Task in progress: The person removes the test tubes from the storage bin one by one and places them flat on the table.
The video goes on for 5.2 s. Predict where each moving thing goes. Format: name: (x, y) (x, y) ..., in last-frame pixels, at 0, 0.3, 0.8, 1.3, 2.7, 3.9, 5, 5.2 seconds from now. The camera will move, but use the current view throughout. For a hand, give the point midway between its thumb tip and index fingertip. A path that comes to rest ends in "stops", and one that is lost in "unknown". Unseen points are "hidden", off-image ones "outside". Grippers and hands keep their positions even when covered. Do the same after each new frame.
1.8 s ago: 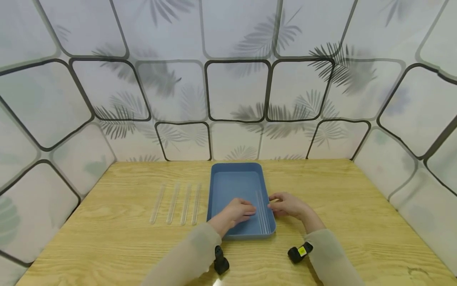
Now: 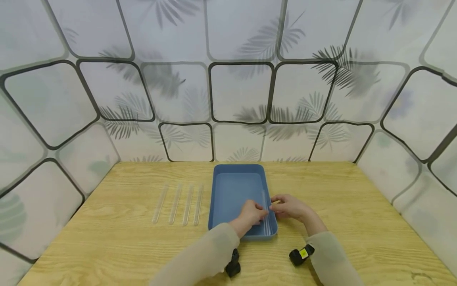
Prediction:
clear test tube: (266, 213) (265, 213) (265, 213) (263, 212) (257, 206) (231, 204) (205, 202) (200, 202)
left hand: (266, 211) (266, 210) (265, 210) (264, 208) (258, 202) (232, 200) (205, 197) (201, 197)

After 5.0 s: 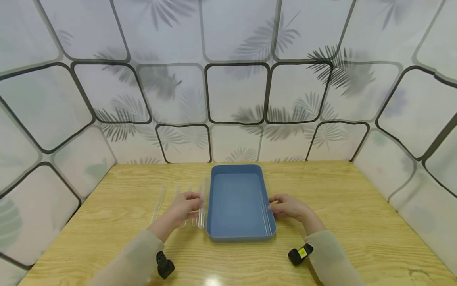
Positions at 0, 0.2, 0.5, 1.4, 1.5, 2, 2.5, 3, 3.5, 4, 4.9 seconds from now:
clear test tube: (204, 203) (199, 203) (192, 205) (168, 205) (164, 206) (153, 207) (145, 206) stops
left hand: (203, 198) (199, 198) (192, 199) (168, 200) (166, 201) (153, 203) (146, 202) stops

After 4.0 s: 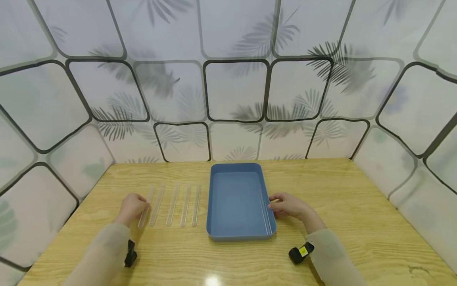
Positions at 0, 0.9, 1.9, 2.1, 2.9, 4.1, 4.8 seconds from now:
left hand: (146, 205) (147, 203) (144, 204) (144, 204) (144, 200) (189, 192) (208, 191)

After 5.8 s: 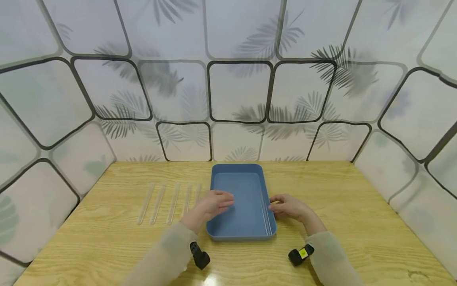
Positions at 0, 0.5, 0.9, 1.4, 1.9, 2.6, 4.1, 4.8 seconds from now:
clear test tube: (265, 213) (265, 213) (265, 213) (265, 213) (265, 213) (265, 212) (255, 212) (243, 204)
left hand: (232, 195) (243, 201) (252, 204) (260, 206) (261, 207) (265, 212) (255, 210) (243, 203)

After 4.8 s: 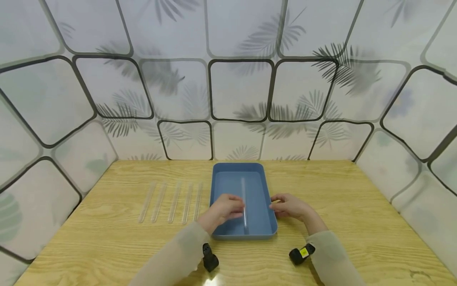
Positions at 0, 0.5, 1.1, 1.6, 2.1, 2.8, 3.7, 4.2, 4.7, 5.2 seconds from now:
clear test tube: (244, 203) (240, 195) (225, 195) (202, 194) (182, 197) (169, 201) (152, 204) (140, 207) (130, 206) (135, 202)
left hand: (244, 202) (240, 195) (225, 194) (203, 194) (182, 197) (170, 200) (153, 203) (140, 205) (129, 204) (133, 202)

